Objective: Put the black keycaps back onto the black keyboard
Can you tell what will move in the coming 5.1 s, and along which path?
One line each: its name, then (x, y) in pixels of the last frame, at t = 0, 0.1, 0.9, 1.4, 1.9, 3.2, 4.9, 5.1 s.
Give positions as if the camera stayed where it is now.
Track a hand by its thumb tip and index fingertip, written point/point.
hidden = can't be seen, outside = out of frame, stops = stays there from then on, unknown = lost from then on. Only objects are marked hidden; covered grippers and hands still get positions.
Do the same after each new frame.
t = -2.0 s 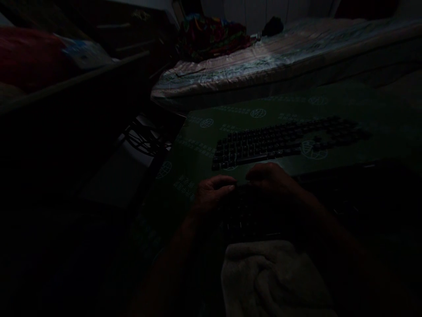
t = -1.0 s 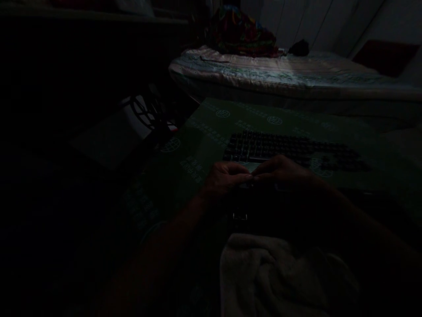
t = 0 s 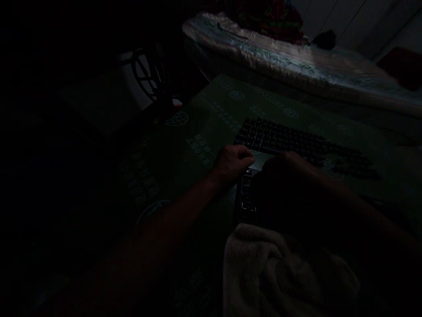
black keycap: (248, 173) (248, 173) (258, 167) (259, 167) (259, 168) (263, 170) (253, 119) hidden
left hand: (253, 160)/(254, 161) (254, 163)/(255, 163) (262, 175)/(266, 174) (260, 173)/(263, 173) (257, 173)/(261, 174) stops
right hand: (269, 177)/(265, 179) (270, 175)/(268, 179) (268, 173)/(267, 178) (270, 175)/(261, 177) (268, 175)/(261, 176) (269, 176)/(267, 178) (257, 118)/(256, 120) (263, 105)/(261, 108)

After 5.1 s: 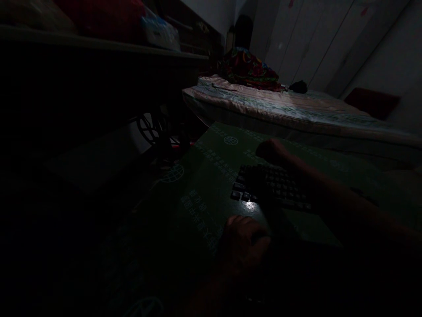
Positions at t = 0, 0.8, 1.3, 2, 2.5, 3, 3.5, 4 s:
left hand: (267, 240)/(267, 238) (279, 238)/(280, 232) (268, 232)/(272, 231) (274, 243)/(279, 242) (274, 239)/(278, 242) stops
right hand: (260, 154)/(258, 156) (286, 237)/(282, 239) (287, 243)/(282, 242) (283, 241)/(281, 243) (284, 241)/(288, 249) (281, 243)/(286, 252) (279, 245)/(281, 248) (284, 241)/(287, 248)

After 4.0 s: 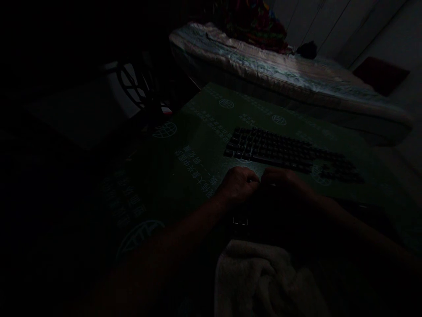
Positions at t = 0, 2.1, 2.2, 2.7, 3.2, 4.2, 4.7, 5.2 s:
black keycap: (260, 182) hidden (259, 128) (248, 129) hidden hidden hidden hidden

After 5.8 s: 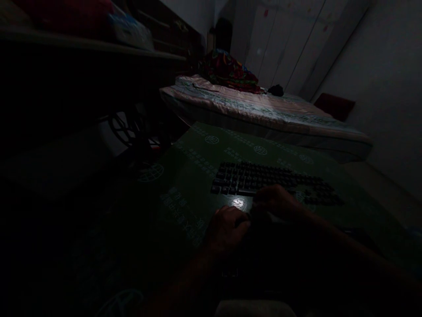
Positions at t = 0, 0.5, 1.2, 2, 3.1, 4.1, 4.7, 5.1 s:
black keycap: (254, 199) (244, 161) hidden hidden hidden hidden hidden hidden
black keycap: hidden hidden hidden (263, 222) (262, 224) (255, 161) (246, 163) hidden
right hand: (256, 205)/(256, 205) (247, 162)/(245, 163) (254, 176)/(252, 179) (267, 225)/(266, 232) (267, 231)/(262, 229) (258, 163)/(254, 163) (250, 163)/(250, 165) (262, 181)/(260, 185)

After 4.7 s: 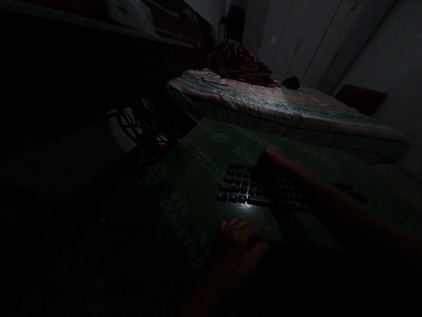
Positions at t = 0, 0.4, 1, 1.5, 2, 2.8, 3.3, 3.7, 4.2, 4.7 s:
black keycap: hidden hidden (292, 243) (293, 242) (292, 243) (295, 241) (272, 159) (267, 161) (262, 163) hidden
right hand: (263, 165)/(263, 167) (279, 189)/(277, 193) (300, 247)/(291, 247) (298, 248)/(292, 249) (302, 252)/(293, 252) (306, 254)/(295, 241) (278, 164)/(271, 161) unknown

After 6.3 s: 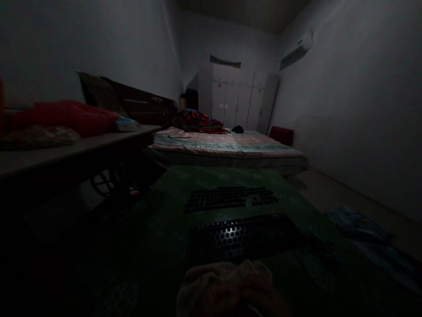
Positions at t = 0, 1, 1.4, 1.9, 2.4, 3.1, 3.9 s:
right hand: (243, 298)/(230, 291) (238, 225)/(235, 226) (237, 225)/(236, 229) (238, 225)/(238, 229) (238, 226)/(238, 230) (239, 225)/(239, 229) (241, 224)/(240, 227)

